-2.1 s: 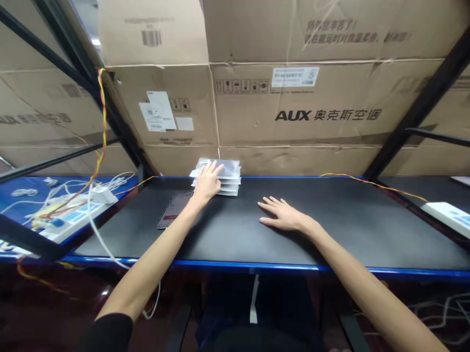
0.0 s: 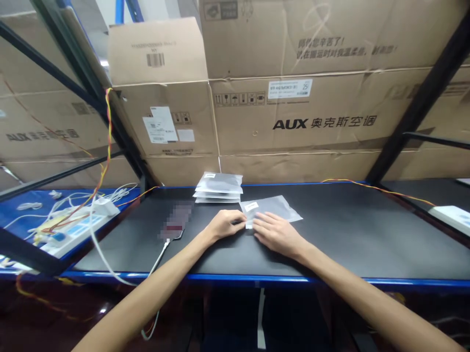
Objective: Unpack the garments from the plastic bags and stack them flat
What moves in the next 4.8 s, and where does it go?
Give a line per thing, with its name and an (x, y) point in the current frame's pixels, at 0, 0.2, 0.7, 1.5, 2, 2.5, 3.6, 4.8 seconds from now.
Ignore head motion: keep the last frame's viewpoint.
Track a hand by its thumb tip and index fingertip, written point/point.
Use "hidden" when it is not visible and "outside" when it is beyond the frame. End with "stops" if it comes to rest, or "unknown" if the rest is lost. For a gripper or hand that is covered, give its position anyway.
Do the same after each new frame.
frosted plastic bag: (269, 211) (269, 210) (268, 212) (263, 210) (269, 207) (267, 206) (267, 193) (268, 193)
navy blue garment: hidden hidden hidden hidden hidden (270, 228) (268, 238) (272, 224)
left hand: (246, 224)/(247, 225) (247, 224)/(248, 226) (245, 224)/(247, 228) (251, 232)/(261, 227) (269, 223)/(275, 209) (258, 232)/(264, 232) (252, 242)/(261, 240) (268, 219)/(262, 227)
right hand: (257, 233)/(248, 230) (254, 231)/(248, 231) (276, 228)/(270, 229) (293, 224)/(291, 228) (288, 231)/(283, 232) (294, 222)/(297, 229) (280, 204)/(276, 199) (281, 235)/(281, 213)

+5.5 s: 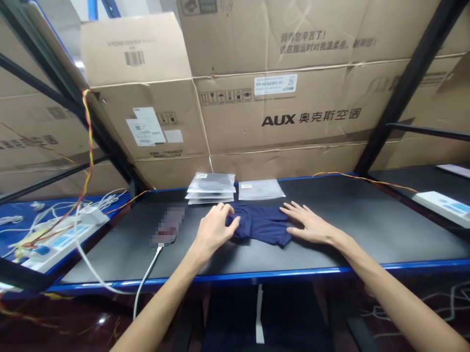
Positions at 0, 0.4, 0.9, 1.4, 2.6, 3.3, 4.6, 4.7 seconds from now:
navy blue garment: (261, 224) (259, 223) (247, 225) (250, 227) (250, 243) (252, 242) hidden hidden
left hand: (237, 219)/(232, 218) (254, 230)/(248, 227) (200, 222)/(198, 218) (215, 222)/(219, 214) (219, 235)/(220, 241) (234, 207)/(235, 206) unknown
right hand: (287, 229)/(279, 209) (284, 231)/(276, 213) (293, 230)/(280, 213) (290, 227)/(284, 220) (301, 231)/(292, 232) (287, 199)/(284, 198) unknown

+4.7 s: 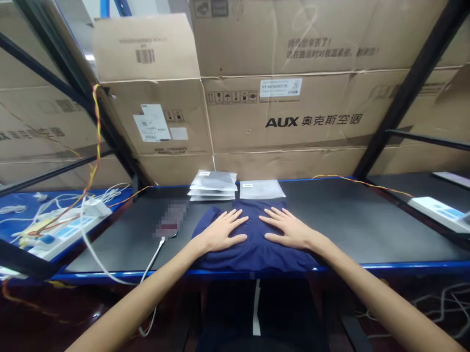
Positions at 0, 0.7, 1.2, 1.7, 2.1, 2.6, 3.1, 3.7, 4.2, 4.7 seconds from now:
frosted plastic bag: (214, 180) (216, 179) (251, 198) (256, 215) (255, 214) (257, 212) (263, 211) (252, 211) stops

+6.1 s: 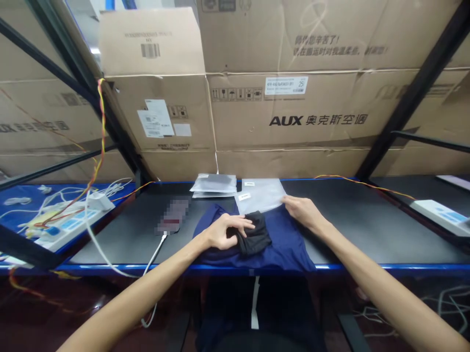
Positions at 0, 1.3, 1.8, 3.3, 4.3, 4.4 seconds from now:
frosted plastic bag: (261, 198) (263, 186) stops
black garment: (252, 234) (269, 210) (263, 219) (275, 216) (262, 218) (261, 218)
left hand: (232, 240)/(248, 239) (265, 215)/(265, 208) (243, 227)/(268, 217) (276, 218)/(273, 216) (258, 227)/(247, 221) (255, 226)/(248, 220)
right hand: (287, 203)/(281, 204) (282, 214)/(274, 208) (286, 220)/(278, 211) stops

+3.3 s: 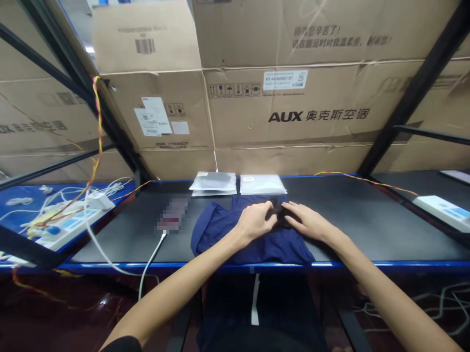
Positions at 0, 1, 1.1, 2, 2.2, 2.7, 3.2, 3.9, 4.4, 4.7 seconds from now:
black garment: (275, 214) (262, 217) (261, 217) (246, 218) (250, 218) (247, 220) (245, 230) (250, 225) stops
left hand: (275, 216)/(273, 214) (257, 225)/(247, 219) (254, 224)/(247, 219) (205, 208)/(206, 205) (219, 216)/(223, 210) (215, 221)/(218, 221) (224, 242)/(218, 248) (238, 198)/(242, 197) (239, 198)/(238, 191) (246, 220)/(249, 208)
right hand: (287, 218)/(279, 205) (289, 219)/(282, 207) (289, 219)/(282, 207) (289, 219)/(282, 206) (291, 215)/(282, 209) (298, 219)/(294, 217) (296, 247)/(292, 251) (288, 197)/(285, 199) (285, 200)/(284, 197) (274, 207)/(271, 203)

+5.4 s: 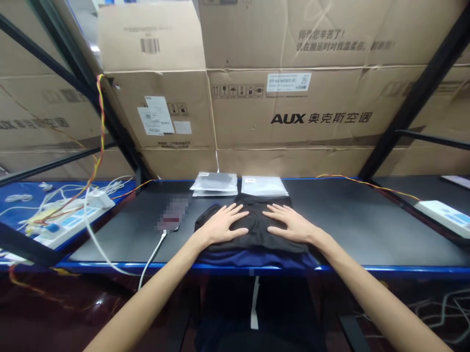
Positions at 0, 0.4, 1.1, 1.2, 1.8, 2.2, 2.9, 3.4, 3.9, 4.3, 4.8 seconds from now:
frosted plastic bag with dark garment: (215, 181) (215, 181) (239, 188) (256, 201) (256, 209) (256, 209) (264, 207) (262, 206) (260, 208) (254, 205) (254, 207)
black garment: (255, 227) (249, 236) stops
left hand: (248, 232)/(250, 213) (230, 204)/(235, 197) (233, 197)/(243, 185) (245, 209)/(256, 197) (227, 212)/(235, 209) (233, 219)/(240, 216) (248, 220)/(247, 221) (241, 218)/(244, 223) (236, 215)/(240, 221) (225, 211)/(231, 217) (227, 209)/(237, 208)

